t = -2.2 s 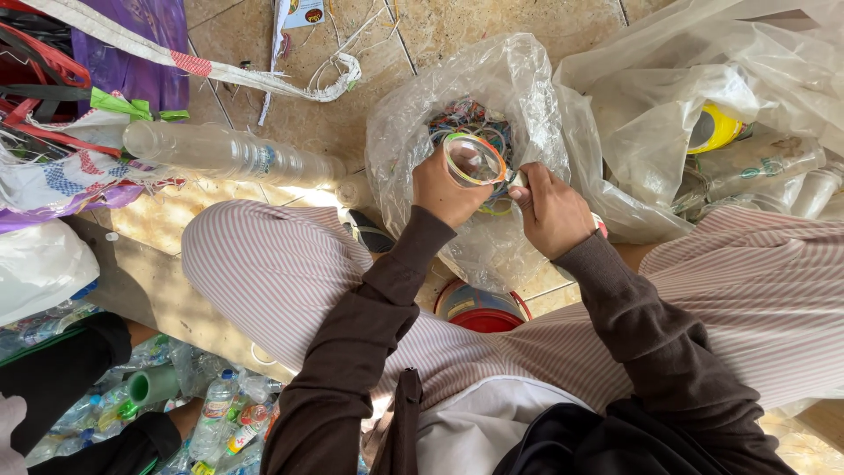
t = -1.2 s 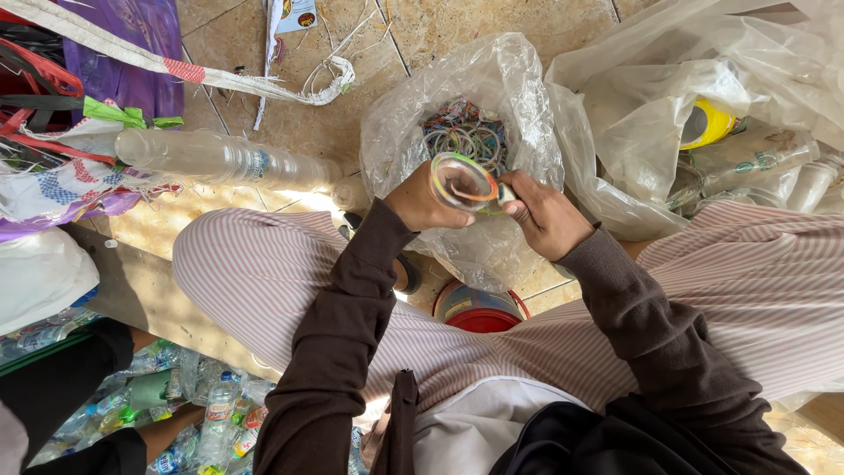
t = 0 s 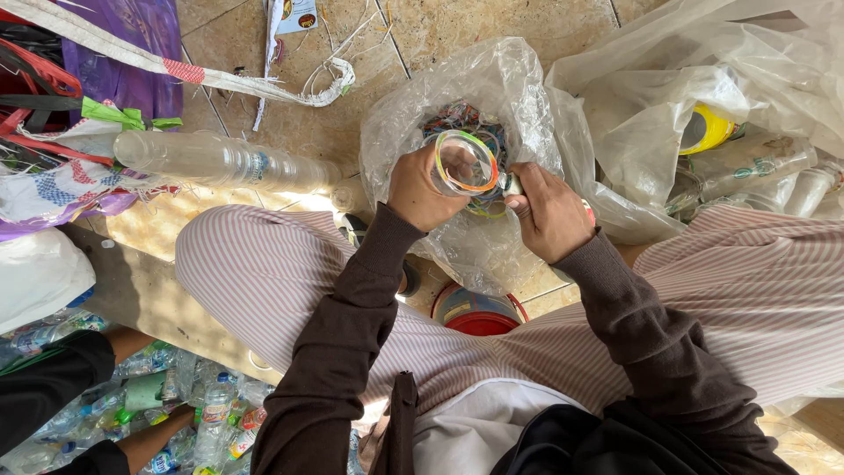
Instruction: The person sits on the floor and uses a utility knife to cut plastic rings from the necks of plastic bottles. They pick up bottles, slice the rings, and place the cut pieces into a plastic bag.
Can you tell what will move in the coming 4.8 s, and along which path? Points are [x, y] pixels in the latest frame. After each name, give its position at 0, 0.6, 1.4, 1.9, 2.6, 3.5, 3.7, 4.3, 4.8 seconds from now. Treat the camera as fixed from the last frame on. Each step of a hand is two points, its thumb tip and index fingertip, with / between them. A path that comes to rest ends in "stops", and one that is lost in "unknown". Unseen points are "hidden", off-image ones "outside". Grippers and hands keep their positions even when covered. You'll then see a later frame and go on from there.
utility knife with red and white handle: [541, 197] [537, 197] [551, 183] [539, 194] [543, 188] [542, 196] [545, 192] [578, 171] [524, 166]
clear plastic cup: [460, 165] [464, 177] [480, 139] [466, 134] [468, 148] [464, 150] [465, 149] [496, 206] [486, 194]
orange and green plastic cup rim: [467, 162] [471, 172] [481, 132] [467, 129] [470, 145] [467, 147] [467, 145] [500, 202] [483, 184]
left hand: [467, 194]/[470, 168] [465, 207]/[472, 183] [479, 149]/[462, 128] [465, 149]/[443, 101] [472, 168]/[457, 124] [477, 164]/[453, 134] [478, 169]/[455, 136] [509, 227]/[493, 182] [489, 193]/[481, 193]
right hand: [505, 198]/[506, 170] [503, 202]/[501, 172] [503, 173]/[513, 126] [492, 187]/[505, 158] [494, 182]/[513, 152] [494, 187]/[498, 144] [493, 186]/[501, 136] [529, 156]/[534, 114] [511, 187]/[526, 182]

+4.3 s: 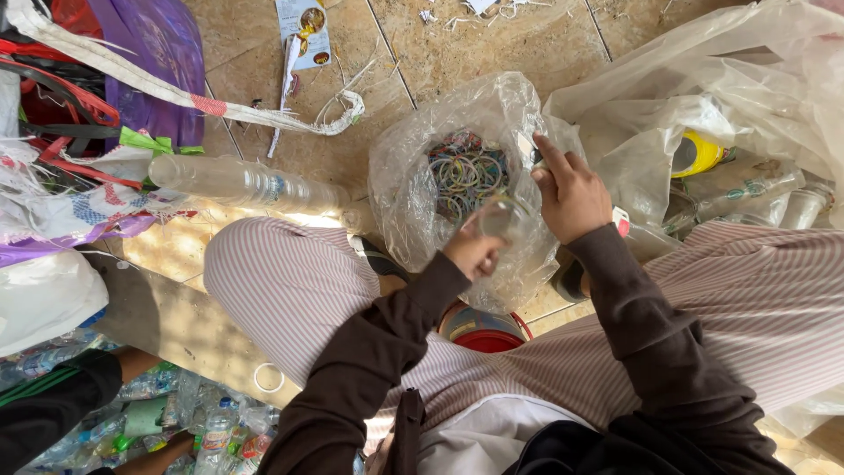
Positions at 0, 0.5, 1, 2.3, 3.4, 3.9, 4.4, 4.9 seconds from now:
utility knife with red and white handle: [578, 189] [526, 184] [549, 168] [534, 220] [523, 211] [542, 201] [533, 203] [524, 211]
clear plastic cup: [498, 222] [489, 210] [504, 188] [468, 182] [467, 173] [468, 183] [469, 200] [463, 206]
orange and green plastic cup rim: [502, 218] [486, 201] [507, 184] [470, 179] [470, 171] [475, 183] [476, 203] [472, 209]
left hand: [511, 241]/[496, 199] [492, 210]/[483, 210] [480, 198]/[477, 211] [483, 200]/[456, 166] [478, 193]/[458, 166] [477, 197]/[459, 172] [457, 193]/[468, 196] [465, 191]/[474, 187]
right hand: [531, 173]/[535, 135] [513, 203]/[528, 200] [531, 187]/[538, 189] [494, 211]/[513, 196] [487, 211]/[500, 186] [502, 203]/[522, 177] [492, 212]/[507, 183] [494, 219]/[500, 197]

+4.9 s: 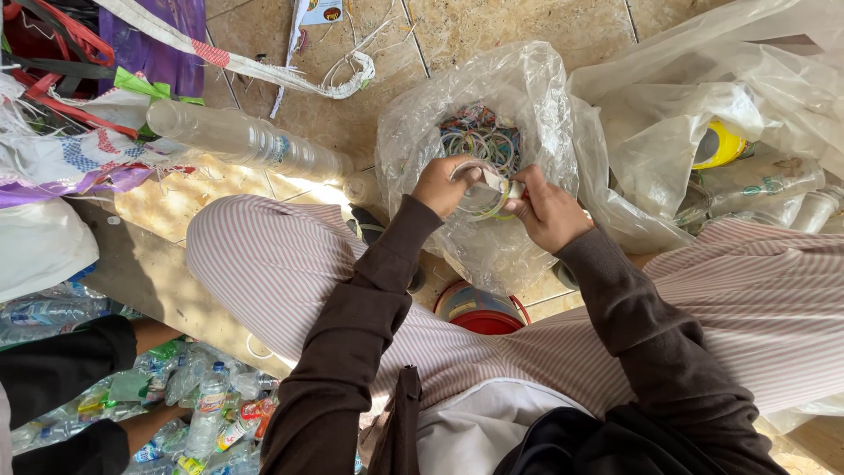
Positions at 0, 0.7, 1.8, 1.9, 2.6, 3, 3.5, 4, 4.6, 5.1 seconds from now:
utility knife with red and white handle: [538, 198] [578, 192] [524, 182] [532, 179] [557, 170] [564, 172] [582, 177] [578, 183] [578, 176] [561, 191]
clear plastic cup: [475, 189] [458, 194] [489, 208] [492, 210] [344, 184] hidden hidden hidden hidden hidden
long stack of clear plastic cups: [247, 139] [247, 139] [247, 139] [247, 139] [247, 139] [247, 139] [247, 139] [231, 189] [256, 149] [256, 149]
short stack of clear plastic cups: [360, 186] [360, 186] [360, 186] [360, 186] [360, 186] [358, 182] [349, 147] [348, 127] [348, 127] [364, 187]
left hand: [478, 174]/[487, 169] [468, 185]/[467, 182] [463, 172]/[479, 210] [464, 176]/[480, 214] [337, 181]/[323, 173] [358, 183]/[345, 170] [378, 144]/[335, 131] [264, 181]/[269, 191] [370, 157]/[340, 109] [391, 172]/[350, 181]
right hand: [507, 204]/[515, 182] [534, 183]/[554, 167] [492, 204]/[526, 186] [517, 186]/[525, 181] [531, 184]/[558, 177] [538, 179]/[564, 172] [552, 183]/[575, 180] [553, 190]/[569, 181] [554, 181]/[569, 177] [541, 194]/[555, 185]

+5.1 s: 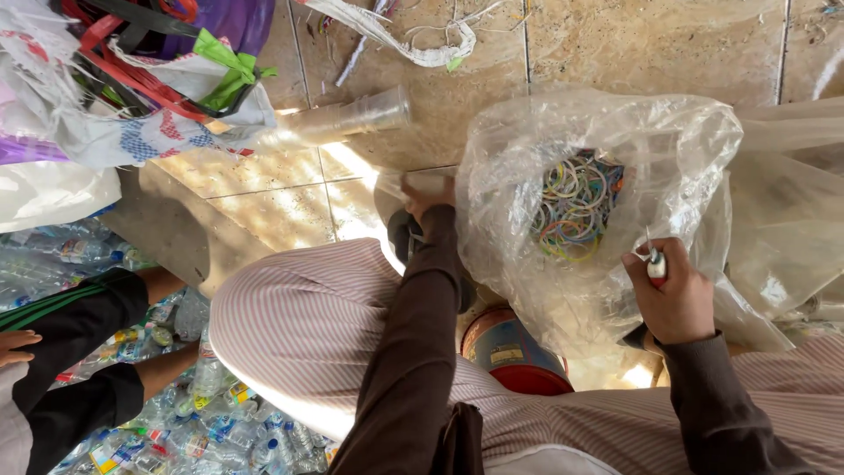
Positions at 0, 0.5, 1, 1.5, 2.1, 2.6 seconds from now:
utility knife with red and white handle: [655, 264] [667, 263] [678, 266] [684, 266] [678, 276] [744, 295]
short stack of clear plastic cups: [419, 187] [400, 131] [394, 122] [379, 136] [401, 137] [405, 142]
left hand: [451, 176]/[403, 175] [387, 142]/[356, 143] [424, 122]/[362, 134] [384, 123]/[339, 161] [413, 123]/[359, 138] [433, 147]/[387, 137]
right hand: [629, 261]/[649, 255] [639, 260]/[656, 253] [649, 262]/[666, 258] [655, 261]/[671, 257] [650, 271]/[666, 266] [708, 283]/[721, 277]

